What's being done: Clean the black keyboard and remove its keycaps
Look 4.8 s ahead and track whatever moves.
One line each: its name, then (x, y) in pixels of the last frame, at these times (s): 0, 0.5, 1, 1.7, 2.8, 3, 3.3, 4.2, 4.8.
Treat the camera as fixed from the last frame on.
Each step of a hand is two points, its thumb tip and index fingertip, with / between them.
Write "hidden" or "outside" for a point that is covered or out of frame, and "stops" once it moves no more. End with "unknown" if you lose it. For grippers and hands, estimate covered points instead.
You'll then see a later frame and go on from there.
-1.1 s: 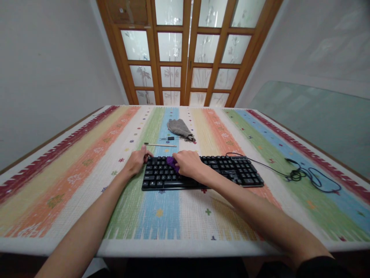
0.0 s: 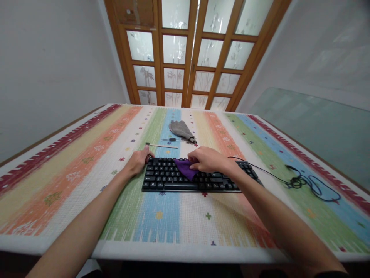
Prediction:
purple cloth: (186, 168) (180, 168) (189, 165) (190, 166) (205, 164) (208, 170) (204, 167) (213, 164) (230, 161)
right hand: (190, 168)/(192, 166) (184, 167)/(186, 166) (192, 165)/(196, 162) (193, 166)/(196, 165) (207, 163)/(212, 164) (209, 169)/(215, 169) (207, 168)/(209, 167) (214, 170)/(217, 171) (230, 158)/(237, 161)

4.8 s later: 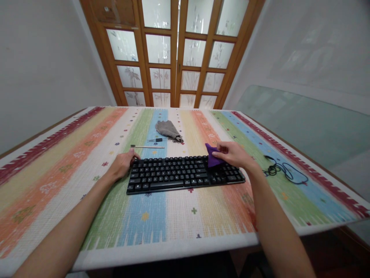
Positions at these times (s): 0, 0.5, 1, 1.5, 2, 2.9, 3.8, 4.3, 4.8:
purple cloth: (213, 156) (205, 161) (203, 159) (199, 161) (184, 164) (201, 161) (205, 161) (203, 163) (210, 160)
right hand: (213, 153)/(219, 156) (209, 163)/(212, 163) (203, 160)/(209, 160) (203, 164)/(207, 164) (191, 167)/(189, 167) (209, 162)/(209, 163) (208, 161)/(209, 164) (210, 167)/(209, 167) (216, 162)/(215, 163)

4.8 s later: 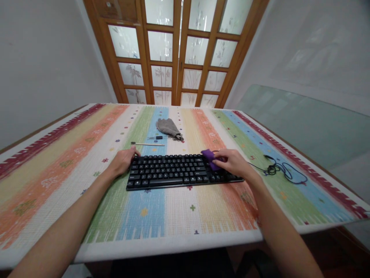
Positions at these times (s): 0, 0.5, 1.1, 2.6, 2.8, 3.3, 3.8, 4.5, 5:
purple cloth: (210, 158) (209, 160) (213, 160) (221, 157) (222, 158) (224, 157) (244, 153) (236, 163) (233, 160)
right hand: (215, 160)/(215, 161) (217, 165)/(215, 166) (218, 165)/(217, 168) (225, 161)/(226, 164) (226, 160)/(229, 163) (229, 161)/(231, 165) (245, 148)/(244, 152) (237, 167)/(241, 169) (234, 161)/(236, 164)

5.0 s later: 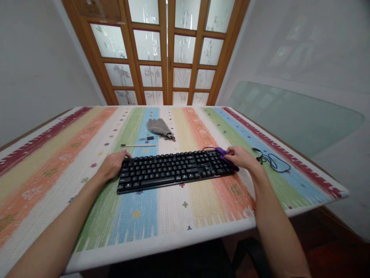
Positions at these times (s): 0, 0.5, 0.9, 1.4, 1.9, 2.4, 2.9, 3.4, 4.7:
purple cloth: (223, 155) (222, 154) (222, 156) (134, 169) (122, 172) (128, 172) (130, 173) (137, 174) (143, 172)
right hand: (225, 156)/(226, 158) (223, 156)/(225, 159) (222, 153)/(225, 157) (139, 165)/(131, 162) (130, 178)/(130, 179) (140, 176)/(138, 178) (138, 176)/(134, 175) (146, 177)/(144, 177) (148, 179)/(143, 174)

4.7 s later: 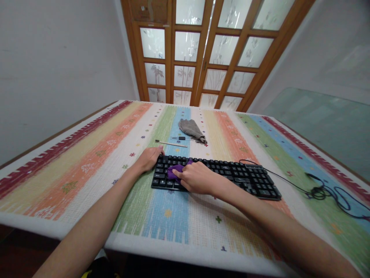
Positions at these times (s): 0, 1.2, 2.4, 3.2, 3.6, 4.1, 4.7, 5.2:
purple cloth: (175, 171) (180, 172) (185, 172) (182, 172) (188, 169) (194, 173) (201, 172) (196, 172)
right hand: (181, 179)/(174, 173) (185, 179)/(178, 174) (190, 181)/(184, 175) (186, 180)/(180, 175) (192, 174)/(190, 171) (197, 180)/(192, 176) (204, 181)/(198, 178) (199, 181)/(197, 178)

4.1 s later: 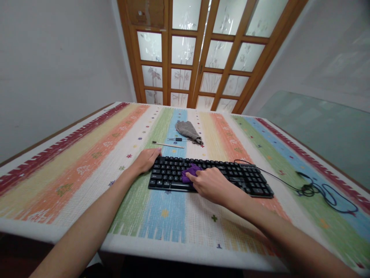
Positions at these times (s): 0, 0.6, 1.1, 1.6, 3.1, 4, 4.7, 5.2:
purple cloth: (190, 173) (197, 172) (192, 173) (195, 171) (205, 175) (212, 179) stops
right hand: (194, 180)/(188, 176) (200, 181)/(194, 178) (195, 181)/(193, 178) (201, 176)/(198, 175) (209, 181)/(204, 180) (215, 190)/(209, 184) (216, 187)/(213, 187) (221, 193)/(211, 181)

